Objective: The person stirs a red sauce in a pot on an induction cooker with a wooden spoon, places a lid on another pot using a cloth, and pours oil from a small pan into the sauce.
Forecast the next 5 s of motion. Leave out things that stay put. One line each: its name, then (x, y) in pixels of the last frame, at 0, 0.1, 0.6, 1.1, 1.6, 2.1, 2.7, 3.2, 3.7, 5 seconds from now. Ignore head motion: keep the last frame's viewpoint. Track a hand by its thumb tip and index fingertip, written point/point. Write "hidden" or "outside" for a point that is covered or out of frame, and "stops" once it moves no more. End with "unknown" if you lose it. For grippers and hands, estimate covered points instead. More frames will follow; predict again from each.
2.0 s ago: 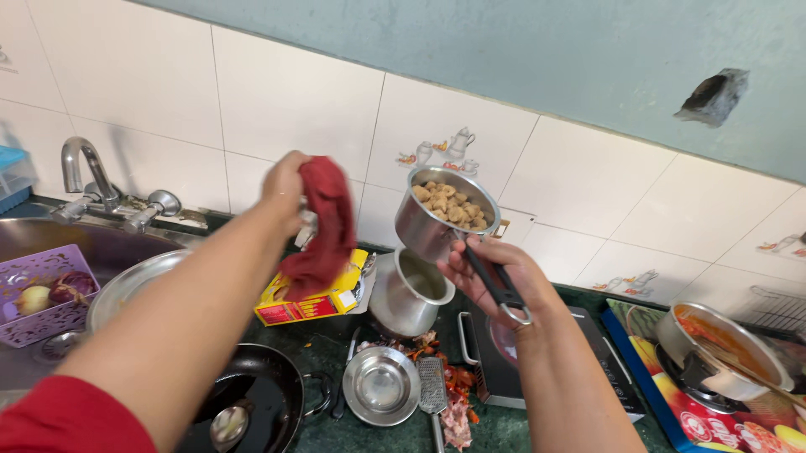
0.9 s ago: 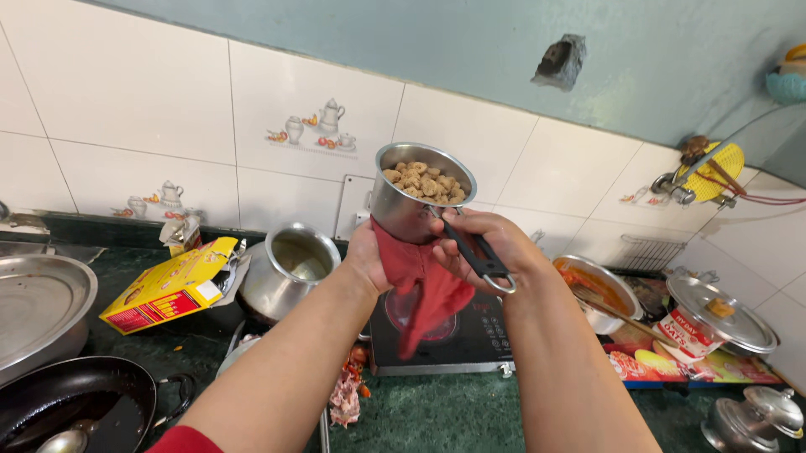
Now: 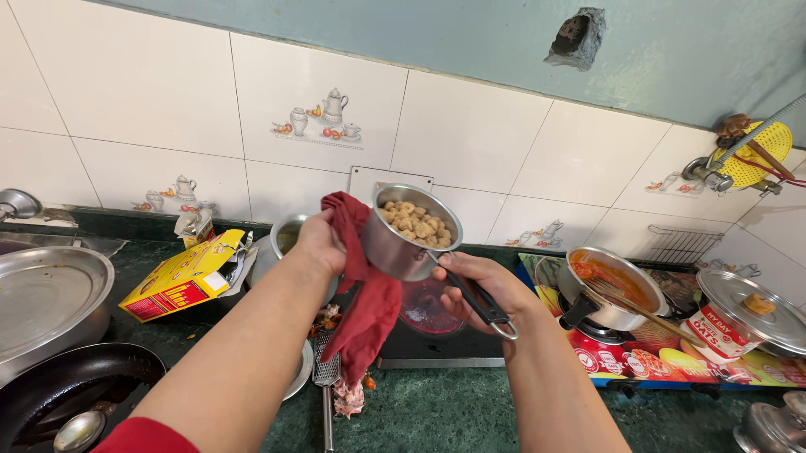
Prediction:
red cloth: (365, 289) (357, 274) (392, 403) (383, 403) (379, 415) (384, 416) (354, 304) (335, 262) (291, 275) (138, 261)
steel saucepan of soya chunks: (411, 232) (421, 234) (448, 270) (432, 269) (430, 286) (435, 289) stops
black two-handled pan: (73, 400) (73, 400) (73, 400) (73, 400) (73, 400) (73, 400) (73, 400) (73, 400) (73, 400) (65, 430)
metal spoon: (76, 435) (76, 435) (76, 435) (76, 435) (76, 435) (76, 435) (76, 435) (76, 435) hidden outside
left hand: (335, 208)/(364, 208) (332, 207)/(356, 211) (465, 341)/(443, 347) (432, 331)/(425, 323) (435, 355)/(431, 345) (440, 357)/(432, 351) (375, 211)/(370, 222) (317, 213)/(322, 222) (250, 223)/(265, 240) (17, 290)/(3, 296)
right hand: (440, 259)/(442, 263) (447, 260)/(450, 264) (430, 290)/(436, 294) (401, 296)/(407, 305) (411, 324)/(412, 330) (416, 322)/(421, 334) (358, 265)/(378, 253) (360, 237)/(365, 233) (330, 262)/(322, 274) (193, 380)/(204, 384)

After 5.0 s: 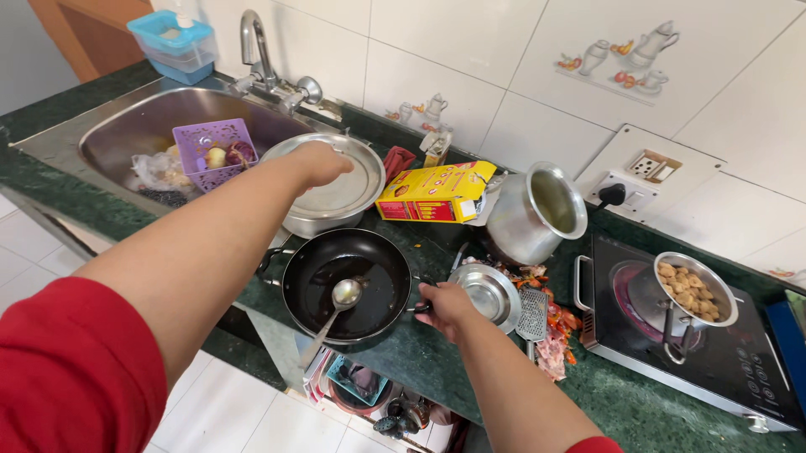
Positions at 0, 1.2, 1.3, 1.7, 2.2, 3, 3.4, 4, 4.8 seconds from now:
black two-handled pan: (346, 286) (496, 291) (542, 301) outside outside outside outside outside outside
metal spoon: (334, 315) (530, 369) (601, 401) outside outside outside outside outside outside
left hand: (351, 168)/(333, 168) (449, 265)/(444, 297) (503, 281)/(495, 311) (749, 373)/(734, 387) outside outside outside outside outside
right hand: (421, 284)/(423, 290) (605, 315)/(585, 326) (665, 334)/(638, 344) outside outside outside outside outside outside

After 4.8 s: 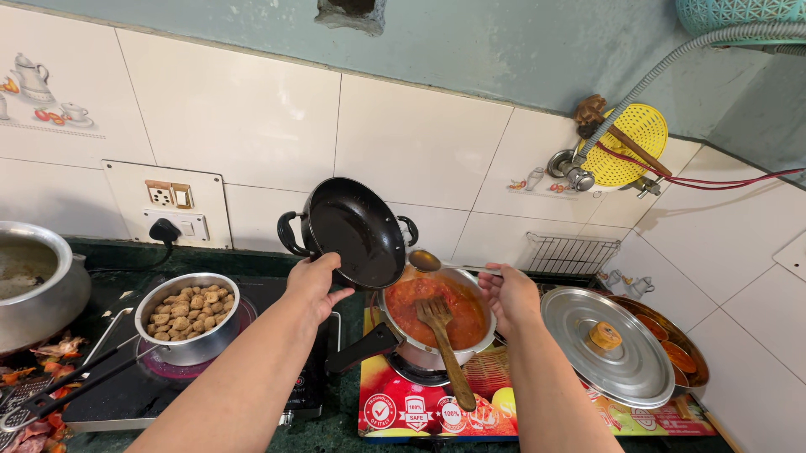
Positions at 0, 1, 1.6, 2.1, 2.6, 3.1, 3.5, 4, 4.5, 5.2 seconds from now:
black two-handled pan: (355, 234) (371, 235) (386, 233) (384, 239) (387, 240) (388, 242) (390, 242) (397, 244) (393, 246) (371, 240)
metal spoon: (446, 264) (449, 254) (433, 269) (423, 288) (462, 275) (480, 291) (486, 268) (449, 269) (435, 290) (435, 281)
left hand: (343, 261)/(331, 258) (357, 263)/(346, 257) (367, 262)/(355, 254) (367, 266)/(356, 260) (374, 267)/(360, 262) (375, 268)/(358, 263) (376, 267)/(360, 262) (380, 269)/(362, 261) (376, 271)/(356, 262) (354, 268)/(338, 262)
right hand: (507, 268)/(486, 268) (504, 266)/(486, 261) (488, 271)/(469, 267) (480, 284)/(461, 283) (526, 281)/(505, 279) (509, 296)/(498, 292) (540, 285)/(524, 278) (501, 276)/(484, 271) (489, 289)/(470, 287) (498, 281)/(477, 280)

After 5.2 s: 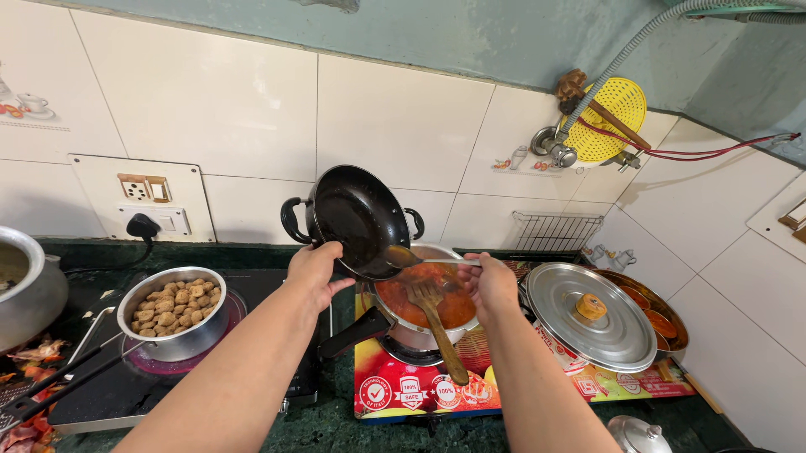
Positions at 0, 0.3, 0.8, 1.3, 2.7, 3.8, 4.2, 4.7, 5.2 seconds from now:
black two-handled pan: (359, 223) (346, 214) (352, 212) (361, 219) (373, 225) (366, 220) (389, 222) (387, 219) (362, 219)
metal spoon: (424, 260) (436, 263) (420, 279) (453, 247) (419, 263) (450, 232) (434, 240) (402, 268) (450, 244)
left hand: (344, 251)/(327, 246) (334, 243)/(321, 239) (339, 244)/(329, 240) (347, 250)/(331, 244) (359, 251)/(337, 247) (351, 251)/(334, 244) (366, 251)/(344, 233) (369, 251)/(348, 238) (348, 251)/(331, 240)
right hand: (486, 257)/(466, 257) (499, 257)/(478, 258) (443, 271)/(438, 273) (508, 258)/(492, 254) (483, 255)/(463, 259) (497, 248)/(480, 239) (471, 245)/(455, 242) (465, 263)/(445, 265) (508, 242)/(489, 240)

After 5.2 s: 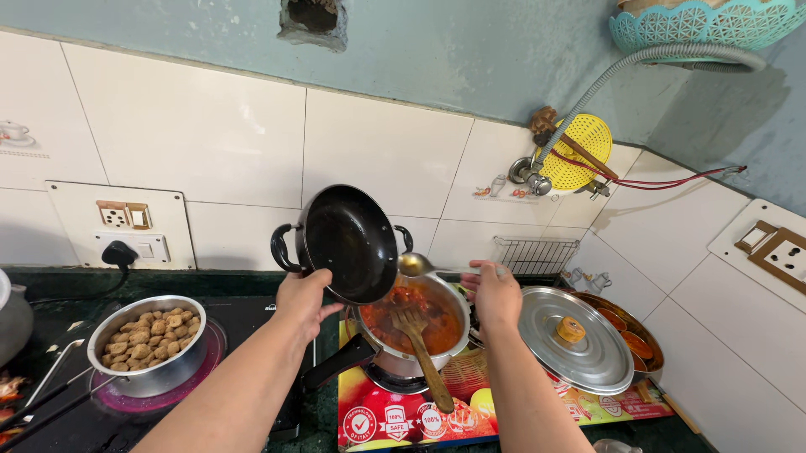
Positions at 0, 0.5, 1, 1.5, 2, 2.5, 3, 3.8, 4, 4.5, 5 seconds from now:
black two-handled pan: (348, 245) (349, 245) (360, 247) (396, 263) (398, 263) (403, 263) (403, 261) (396, 250) (400, 254) (399, 252) (394, 251)
metal spoon: (433, 269) (442, 284) (464, 272) (436, 249) (403, 277) (401, 273) (418, 254) (417, 270) (439, 227) (436, 239) (422, 278)
left hand: (333, 277)/(316, 267) (335, 276)/(319, 267) (343, 278)/(325, 264) (362, 293)/(357, 284) (364, 290)/(362, 279) (364, 290)/(363, 275) (365, 292)/(364, 273) (360, 283)/(360, 267) (364, 286)/(364, 271) (364, 285)/(362, 270) (359, 283)/(357, 264)
right hand: (489, 267)/(471, 265) (462, 292)/(452, 285) (501, 279)/(486, 276) (487, 265)/(470, 260) (455, 260)/(445, 258) (462, 266)/(449, 265) (477, 261)/(463, 257) (481, 269)/(466, 266) (491, 244)/(475, 239) (494, 256)/(478, 250) (477, 274)/(465, 275)

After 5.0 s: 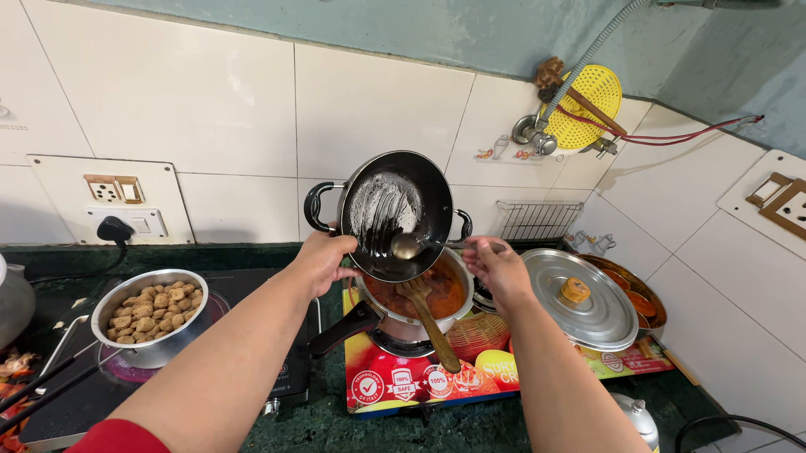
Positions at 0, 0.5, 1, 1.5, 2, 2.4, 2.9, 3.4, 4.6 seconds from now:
black two-handled pan: (395, 216) (395, 217) (393, 216) (348, 203) (360, 208) (365, 220) (351, 230) (157, 215) outside
metal spoon: (426, 244) (444, 241) (392, 254) (464, 246) (461, 255) (465, 273) (409, 241) (230, 224) outside
left hand: (361, 251)/(358, 231) (366, 248)/(348, 224) (368, 254)/(360, 233) (334, 243)/(317, 230) (347, 249)/(327, 239) (353, 263)/(331, 254) (335, 263)/(332, 263) (136, 258)/(154, 264) outside
right hand: (482, 238)/(469, 239) (469, 229)/(459, 242) (451, 245)/(436, 248) (498, 237)/(488, 239) (479, 255)/(471, 253) (483, 264)/(478, 265) (453, 239)/(448, 239) (237, 236)/(261, 239) outside

